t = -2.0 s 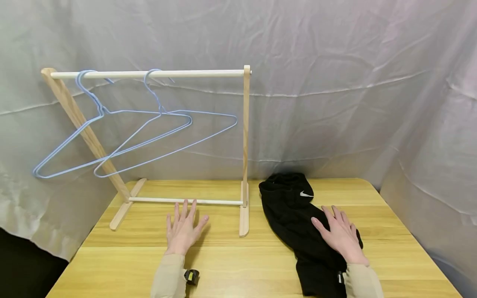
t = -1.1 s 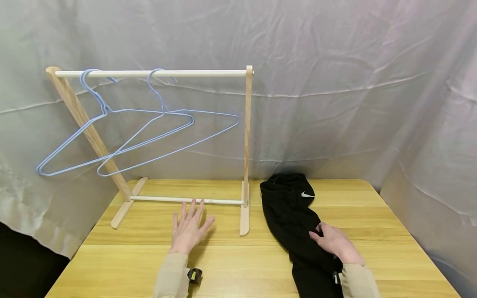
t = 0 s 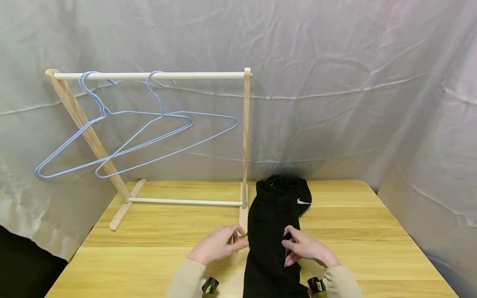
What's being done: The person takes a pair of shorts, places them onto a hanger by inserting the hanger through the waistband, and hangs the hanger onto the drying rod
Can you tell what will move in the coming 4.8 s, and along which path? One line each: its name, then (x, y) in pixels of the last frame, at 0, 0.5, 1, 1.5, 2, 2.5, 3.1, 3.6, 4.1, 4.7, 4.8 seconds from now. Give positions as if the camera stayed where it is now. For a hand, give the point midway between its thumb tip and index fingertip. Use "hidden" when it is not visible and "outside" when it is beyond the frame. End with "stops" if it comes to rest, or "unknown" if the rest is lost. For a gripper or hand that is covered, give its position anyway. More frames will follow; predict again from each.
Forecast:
black shorts: (274, 236) (268, 236) (270, 237) (260, 233) (250, 239) (250, 241) (245, 248) (245, 250) (246, 250) (245, 251) hidden
left hand: (247, 240) (258, 249) (253, 250) (224, 217) (218, 220) (242, 237) (214, 237) (234, 237) (235, 247) (227, 232) unknown
right hand: (283, 241) (275, 245) (293, 221) (303, 212) (294, 219) (286, 223) (288, 228) (288, 234) (288, 233) (297, 222) unknown

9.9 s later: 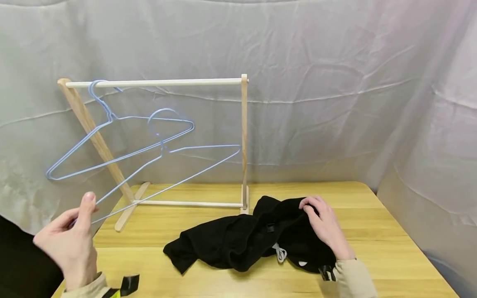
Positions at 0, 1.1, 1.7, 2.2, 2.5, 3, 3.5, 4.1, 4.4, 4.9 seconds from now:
light blue wire hanger: (161, 172) (235, 205) (252, 206) (272, 210) (277, 211) (287, 217) (298, 212) (303, 211) (307, 211) (315, 210)
left hand: (96, 202) (171, 204) (191, 204) (212, 206) (223, 208) (233, 209) (241, 213) (269, 269) (261, 285) (241, 255)
right hand: (303, 207) (308, 201) (306, 197) (309, 193) (310, 194) (296, 205) (312, 200) (318, 198) (322, 196) (331, 196)

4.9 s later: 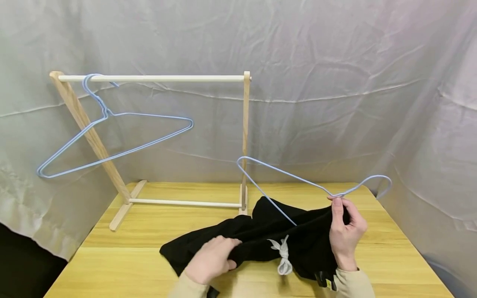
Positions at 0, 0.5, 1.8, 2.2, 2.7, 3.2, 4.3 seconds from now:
black shorts: (263, 240) (261, 240) (257, 245) stops
light blue wire hanger: (316, 213) (306, 215) (283, 233) (272, 234) (267, 233) (263, 230) (257, 225)
left hand: (240, 257) (224, 230) (216, 213) (230, 223) (237, 228) (233, 222) (225, 217)
right hand: (333, 200) (324, 202) (293, 222) (279, 220) (276, 219) (282, 216) (289, 212)

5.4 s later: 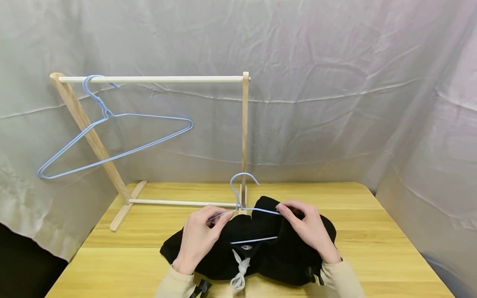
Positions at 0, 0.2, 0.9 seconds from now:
right hand: (279, 207) (274, 189) unknown

